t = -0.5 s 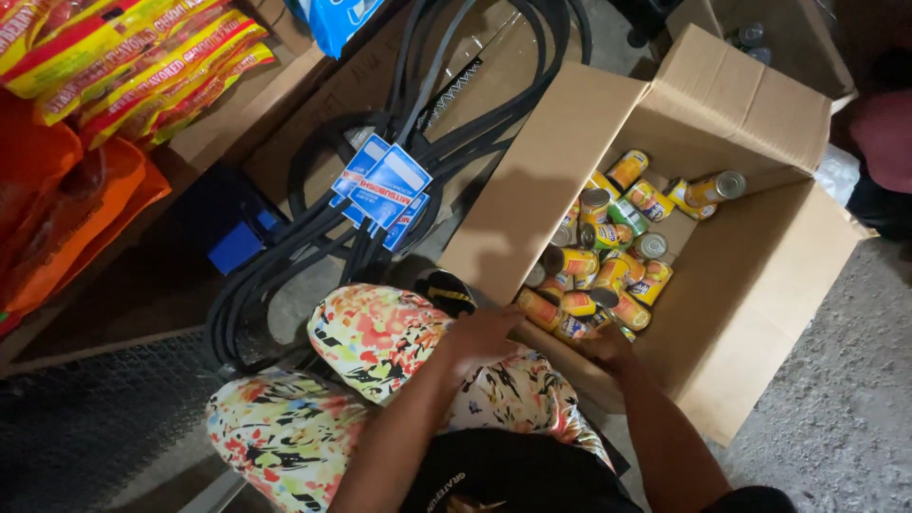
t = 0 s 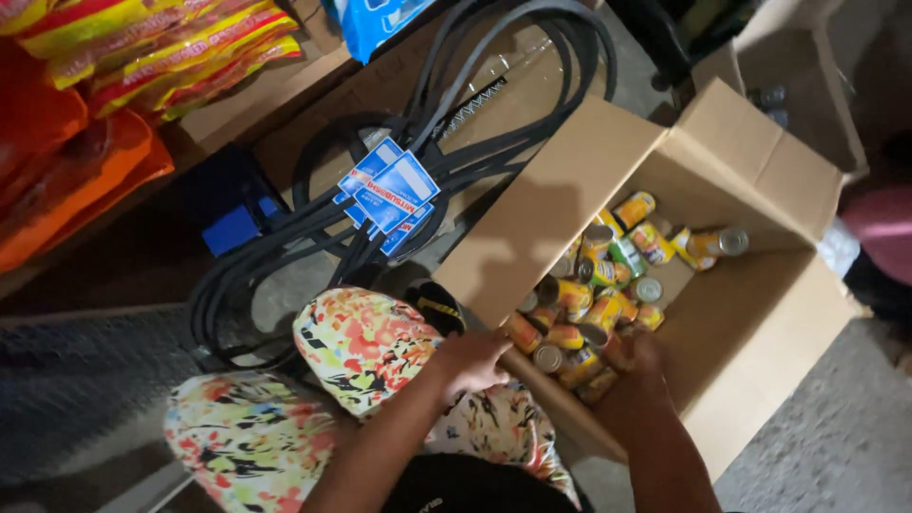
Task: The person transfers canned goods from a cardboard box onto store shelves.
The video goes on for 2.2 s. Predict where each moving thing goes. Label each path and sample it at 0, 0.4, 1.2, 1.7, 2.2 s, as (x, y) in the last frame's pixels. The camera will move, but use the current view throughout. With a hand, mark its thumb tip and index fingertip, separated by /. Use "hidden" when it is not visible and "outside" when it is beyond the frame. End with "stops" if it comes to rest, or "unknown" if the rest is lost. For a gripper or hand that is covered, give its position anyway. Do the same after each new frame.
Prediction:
yellow and red Argentina can: (617, 351) (614, 354) (622, 320) (498, 299) (474, 278)
left hand: (501, 380)/(505, 348) (505, 375)/(507, 341) (499, 358)/(497, 348) (508, 316)/(507, 303) (470, 281)/(479, 269)
right hand: (606, 324)/(615, 316) (602, 295)/(609, 290) (591, 307)/(606, 298) (520, 335)/(548, 327) (592, 323)/(584, 332)

